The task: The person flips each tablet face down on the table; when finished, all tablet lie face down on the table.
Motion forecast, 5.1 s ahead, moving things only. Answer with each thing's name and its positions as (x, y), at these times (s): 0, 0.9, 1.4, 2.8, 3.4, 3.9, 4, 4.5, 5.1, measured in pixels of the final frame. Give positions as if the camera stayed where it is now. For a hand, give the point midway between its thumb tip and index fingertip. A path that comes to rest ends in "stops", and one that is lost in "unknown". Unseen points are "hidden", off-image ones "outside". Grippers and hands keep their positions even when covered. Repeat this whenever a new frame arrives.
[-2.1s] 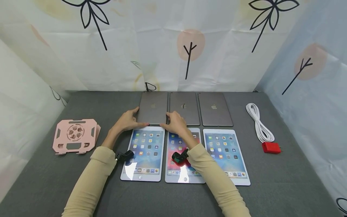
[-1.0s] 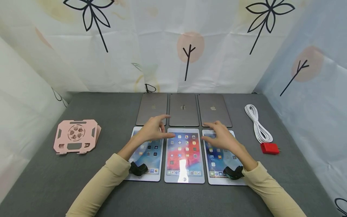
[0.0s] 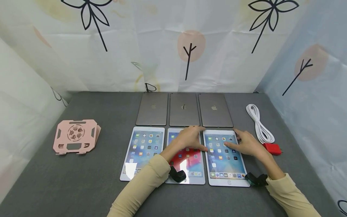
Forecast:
white and gold tablet: (226, 157) (227, 155) (229, 153) (222, 151) (212, 154) (217, 156) (217, 156) (226, 154) (226, 155)
left hand: (207, 140) (207, 139) (208, 145) (216, 124) (207, 130) (207, 134) (208, 135) (211, 138) (210, 138)
right hand: (231, 138) (235, 133) (236, 129) (219, 124) (213, 136) (225, 137) (226, 137) (233, 133) (232, 135)

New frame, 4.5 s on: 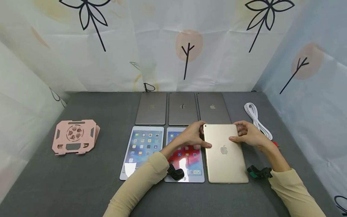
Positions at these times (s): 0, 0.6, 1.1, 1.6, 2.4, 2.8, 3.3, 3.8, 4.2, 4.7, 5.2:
left hand: (210, 137) (209, 136) (209, 137) (209, 138) (201, 135) (182, 133) (169, 136) (170, 137) stops
right hand: (232, 132) (231, 134) (230, 134) (229, 135) (209, 132) (197, 133) (195, 134) (196, 135) (196, 135) (197, 133) (198, 127)

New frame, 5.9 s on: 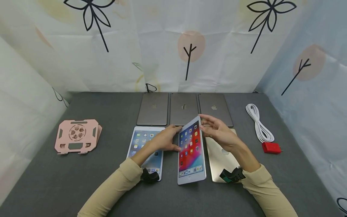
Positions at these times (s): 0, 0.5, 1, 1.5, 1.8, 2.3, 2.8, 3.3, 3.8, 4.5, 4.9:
white and gold tablet: (191, 150) (195, 149) (198, 149) (190, 148) (186, 150) (182, 152) (188, 152) stops
left hand: (182, 138) (191, 139) (193, 137) (189, 118) (182, 121) (172, 128) (174, 133) (175, 135) stops
right hand: (200, 121) (199, 119) (198, 119) (191, 124) (188, 133) (191, 134) (196, 131) (196, 134) stops

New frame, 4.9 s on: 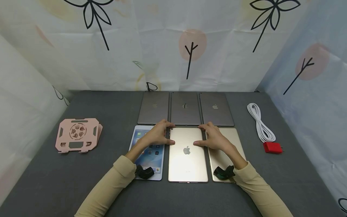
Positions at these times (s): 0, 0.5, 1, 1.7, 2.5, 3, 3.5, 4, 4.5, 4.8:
white and gold tablet: (146, 152) (146, 152) (146, 152) (146, 152) (147, 152) (149, 149) (153, 148) (152, 148) (148, 148) (143, 149)
left hand: (174, 135) (167, 137) (143, 133) (136, 135) (138, 136) (146, 137) (152, 138) (152, 139) (147, 119) (143, 120)
right hand: (195, 135) (184, 134) (164, 134) (163, 135) (163, 127) (159, 121) (157, 119) (153, 119) (151, 125) (151, 133)

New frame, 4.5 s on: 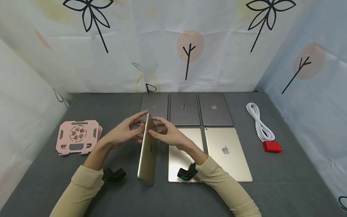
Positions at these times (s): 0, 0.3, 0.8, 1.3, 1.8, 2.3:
white and gold tablet: (147, 149) (143, 149) (140, 150) (145, 151) (147, 153) (146, 153)
left hand: (146, 119) (142, 120) (134, 125) (134, 131) (138, 133) (137, 134)
right hand: (150, 126) (150, 134) (154, 133) (157, 132) (159, 134) (159, 135)

